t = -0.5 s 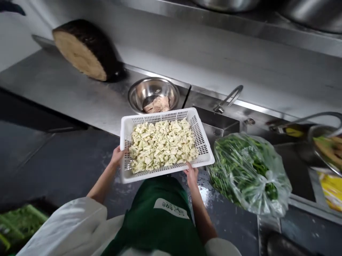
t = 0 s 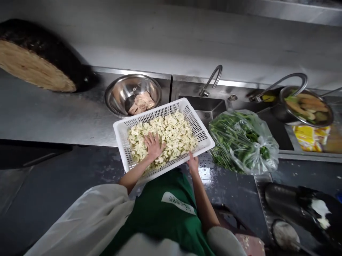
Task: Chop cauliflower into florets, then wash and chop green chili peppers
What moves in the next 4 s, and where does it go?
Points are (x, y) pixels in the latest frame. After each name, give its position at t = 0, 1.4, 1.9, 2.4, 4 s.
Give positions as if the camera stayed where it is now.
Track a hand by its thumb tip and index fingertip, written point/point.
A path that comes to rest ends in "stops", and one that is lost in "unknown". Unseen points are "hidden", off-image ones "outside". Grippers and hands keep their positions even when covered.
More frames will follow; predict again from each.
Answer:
white basket of cauliflower florets: (163, 139) (288, 158) hidden hidden hidden
small scrap of plastic film: hidden (324, 209) (324, 209) (330, 209) (295, 126)
left hand: (165, 142)/(155, 132) outside outside outside outside

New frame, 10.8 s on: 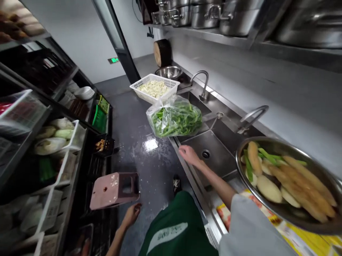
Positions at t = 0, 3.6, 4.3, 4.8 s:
clear plastic bag: (174, 117) hidden outside hidden
green chili peppers: (176, 119) hidden outside hidden

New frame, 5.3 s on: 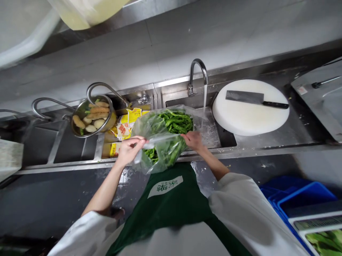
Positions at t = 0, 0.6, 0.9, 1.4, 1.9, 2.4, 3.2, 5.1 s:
clear plastic bag: (163, 139) (191, 130) (200, 128) (195, 131) (184, 127) (186, 126) (188, 127) (186, 124)
green chili peppers: (166, 137) (190, 131) (199, 129) (192, 133) (192, 133) (192, 133) (188, 134) (192, 129)
left hand: (141, 139)/(142, 146) (172, 131)/(171, 134) (186, 132)/(184, 131) (177, 158)/(174, 159) (186, 106)/(184, 108) (179, 114)/(179, 121) (172, 129)/(172, 129) unknown
right hand: (182, 135)/(189, 141) (183, 154)/(192, 144) (191, 137)/(198, 128) (186, 152)/(184, 151) (197, 107)/(195, 111) (189, 109)/(188, 109) (207, 129)/(202, 124) (174, 142)/(174, 144)

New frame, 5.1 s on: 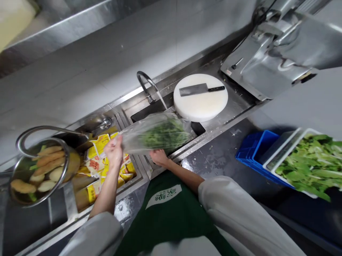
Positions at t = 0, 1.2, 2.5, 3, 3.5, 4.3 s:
clear plastic bag: (156, 133) (150, 137) (138, 147) (154, 140) (144, 106) (157, 77)
right hand: (152, 156)/(152, 157) (155, 152)/(155, 151) (171, 150)/(169, 143) (152, 161)/(152, 148) (155, 102)/(150, 109) (152, 101)/(154, 93)

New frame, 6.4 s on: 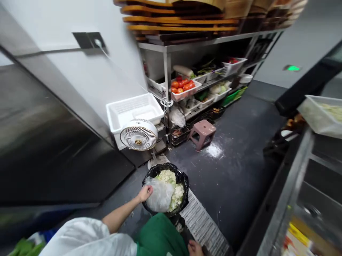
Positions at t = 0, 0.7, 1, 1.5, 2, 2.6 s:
large white perforated basket: (135, 112) (131, 112) (130, 111) (133, 111) (134, 111) (124, 97)
small white plastic basket: (143, 114) (143, 114) (143, 114) (143, 114) (144, 114) (135, 105)
left hand: (153, 193)/(150, 194) (114, 129)/(113, 129) (117, 129)/(113, 127) (115, 126)/(113, 125) (117, 126)/(115, 126) (104, 105)/(99, 103)

